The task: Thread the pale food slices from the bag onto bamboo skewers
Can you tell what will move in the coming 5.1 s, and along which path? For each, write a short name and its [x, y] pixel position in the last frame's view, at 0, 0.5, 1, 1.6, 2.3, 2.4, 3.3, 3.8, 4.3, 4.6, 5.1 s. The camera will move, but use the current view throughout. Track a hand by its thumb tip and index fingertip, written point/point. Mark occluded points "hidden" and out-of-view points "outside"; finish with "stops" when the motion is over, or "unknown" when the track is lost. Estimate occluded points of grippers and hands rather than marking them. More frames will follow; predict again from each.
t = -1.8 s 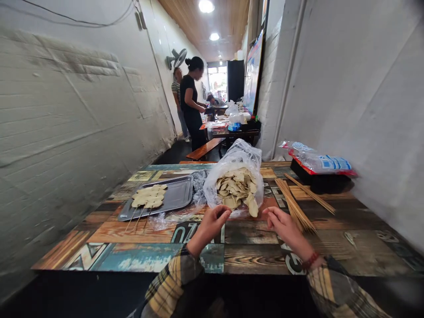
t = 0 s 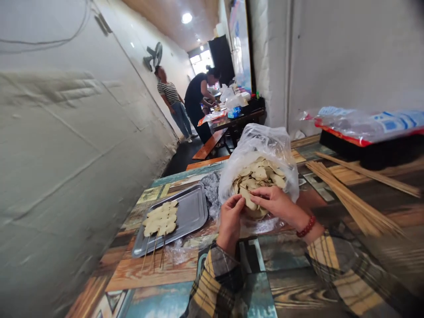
bamboo skewer: hidden hidden hidden [262, 180] [262, 190] [259, 186] [262, 193] [261, 212] [266, 234] [272, 248] [279, 253]
pale oval food slice: [248, 199] [250, 198] [248, 196] [241, 196] [250, 194] [251, 195] [246, 192] [236, 194] [232, 195] stops
left hand: [247, 200]/[246, 198] [248, 201]/[245, 200] [249, 202]/[245, 196] [246, 202]/[248, 195] [252, 205]/[247, 190] [245, 200]/[242, 189] [239, 198]/[237, 196] [236, 198]/[232, 193] [231, 198]/[228, 193] stops
right hand: [251, 201]/[246, 201] [252, 197]/[248, 199] [252, 198]/[250, 201] [265, 187]/[259, 182] [254, 192]/[255, 199] [256, 192]/[255, 197] [258, 190]/[250, 180] [251, 197]/[247, 199] [251, 206]/[243, 196] [250, 218]/[240, 210] [250, 219]/[238, 209]

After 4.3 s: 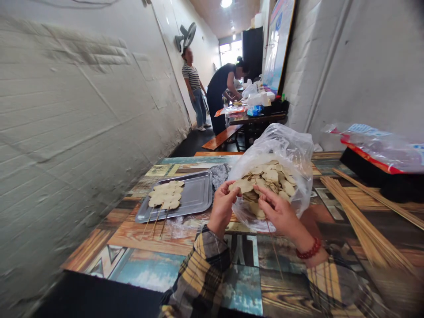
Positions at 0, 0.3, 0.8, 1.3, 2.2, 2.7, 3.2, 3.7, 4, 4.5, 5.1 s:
bamboo skewer: [269, 230] [272, 243] [279, 249] [278, 247] [280, 247] [280, 242] [278, 231] [276, 228] [274, 226] stops
right hand: [260, 200]/[252, 189] [256, 211]/[246, 202] [256, 212]/[245, 201] [255, 212]/[245, 200] [256, 209]/[245, 200] [257, 207]/[247, 197] [256, 210]/[246, 201] stops

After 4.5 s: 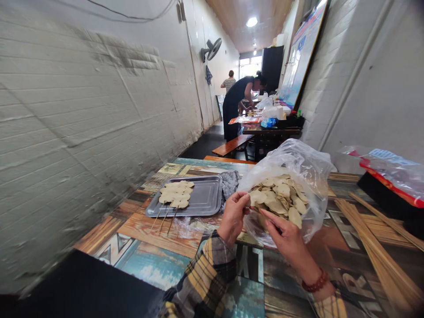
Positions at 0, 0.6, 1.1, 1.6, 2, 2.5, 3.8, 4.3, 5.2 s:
pale oval food slice: [256, 198] [256, 196] [260, 198] [261, 197] [263, 198] [264, 199] [264, 203] [270, 204] [272, 204]
left hand: [252, 196]/[248, 198] [250, 195]/[247, 196] [253, 197]/[250, 200] [253, 197]/[251, 199] [255, 198]/[252, 200] [257, 199]/[255, 199] [259, 199]/[256, 207] [265, 204]/[261, 211] [265, 202]/[265, 202]
right hand: [265, 221]/[258, 211] [265, 221]/[258, 211] [266, 221]/[258, 210] [266, 220]/[258, 211] [267, 220]/[258, 211] [268, 218]/[260, 209] [266, 219]/[258, 220] [266, 216]/[263, 224] [273, 213]/[269, 220]

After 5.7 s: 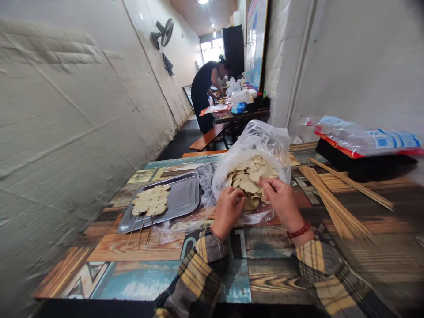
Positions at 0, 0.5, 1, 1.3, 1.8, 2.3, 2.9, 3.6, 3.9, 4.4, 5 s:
bamboo skewer: [272, 194] [271, 195] [266, 195] [260, 196] [254, 208] [257, 213] [254, 216] [254, 214] stops
pale oval food slice: [255, 179] [253, 179] [252, 182] [246, 185] [239, 199] [242, 203] [240, 206] [241, 204] stops
pale oval food slice: hidden hidden [235, 184] [228, 184] [225, 184] [224, 184] [223, 185] [224, 184] [226, 185] stops
left hand: [245, 198]/[246, 197] [252, 198]/[253, 201] [232, 188]/[228, 185] [227, 189]/[224, 185] [225, 187]/[223, 183] [221, 187]/[220, 184] [220, 186]/[219, 182] [227, 188]/[223, 181] [229, 189]/[225, 180] [226, 187]/[223, 180] [223, 187]/[220, 180]
right hand: [261, 181]/[258, 187] [259, 183]/[255, 189] [257, 185]/[254, 190] [252, 190]/[251, 196] [245, 206]/[247, 214] [248, 211]/[250, 217] [246, 213]/[247, 221] [246, 211]/[247, 219] [247, 210]/[247, 218] [247, 210]/[246, 215] [247, 211]/[245, 214]

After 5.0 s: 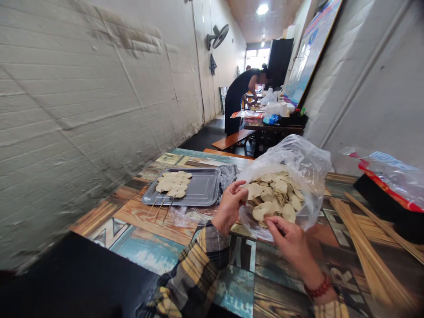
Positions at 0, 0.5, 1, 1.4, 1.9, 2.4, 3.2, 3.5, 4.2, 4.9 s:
pale oval food slice: [253, 191] [252, 191] [252, 191] [254, 190] [256, 191] [257, 192] [262, 193] [261, 192] [256, 192] [261, 195]
left hand: [250, 190]/[246, 183] [248, 189]/[246, 187] [249, 190]/[246, 188] [250, 191]/[248, 190] [250, 191]/[250, 190] [250, 191]/[250, 190] [254, 192]/[252, 186] [254, 190]/[256, 191] [253, 190]/[252, 194] [256, 192]/[257, 194]

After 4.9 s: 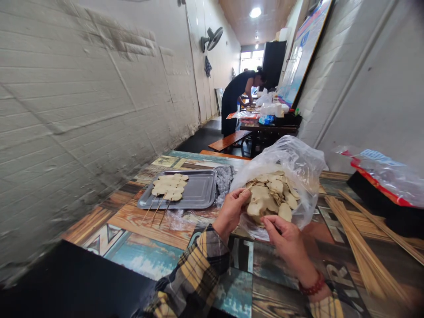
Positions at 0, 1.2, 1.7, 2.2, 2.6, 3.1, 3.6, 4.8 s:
bamboo skewer: [268, 223] [270, 236] [269, 235] [268, 235] [270, 236] [270, 230] [268, 225] [265, 227]
pale oval food slice: [256, 208] [259, 212] [258, 213] [258, 213] [260, 216] [262, 216] [258, 211] [257, 213]
pale oval food slice: [257, 195] [260, 200] [259, 200] [261, 201] [265, 203] [267, 206] [253, 189] [254, 197]
left hand: [252, 193]/[253, 195] [255, 195]/[254, 197] [255, 195]/[254, 196] [256, 197]/[255, 201] [259, 199]/[257, 205] [264, 204]/[262, 207] [245, 188]/[245, 188] [253, 194]/[252, 200]
right hand: [265, 220]/[260, 224] [261, 219]/[257, 222] [260, 219]/[257, 225] [260, 220]/[258, 229] [261, 219]/[260, 228] [263, 217]/[262, 226] [262, 220]/[261, 230] [260, 222]/[260, 233]

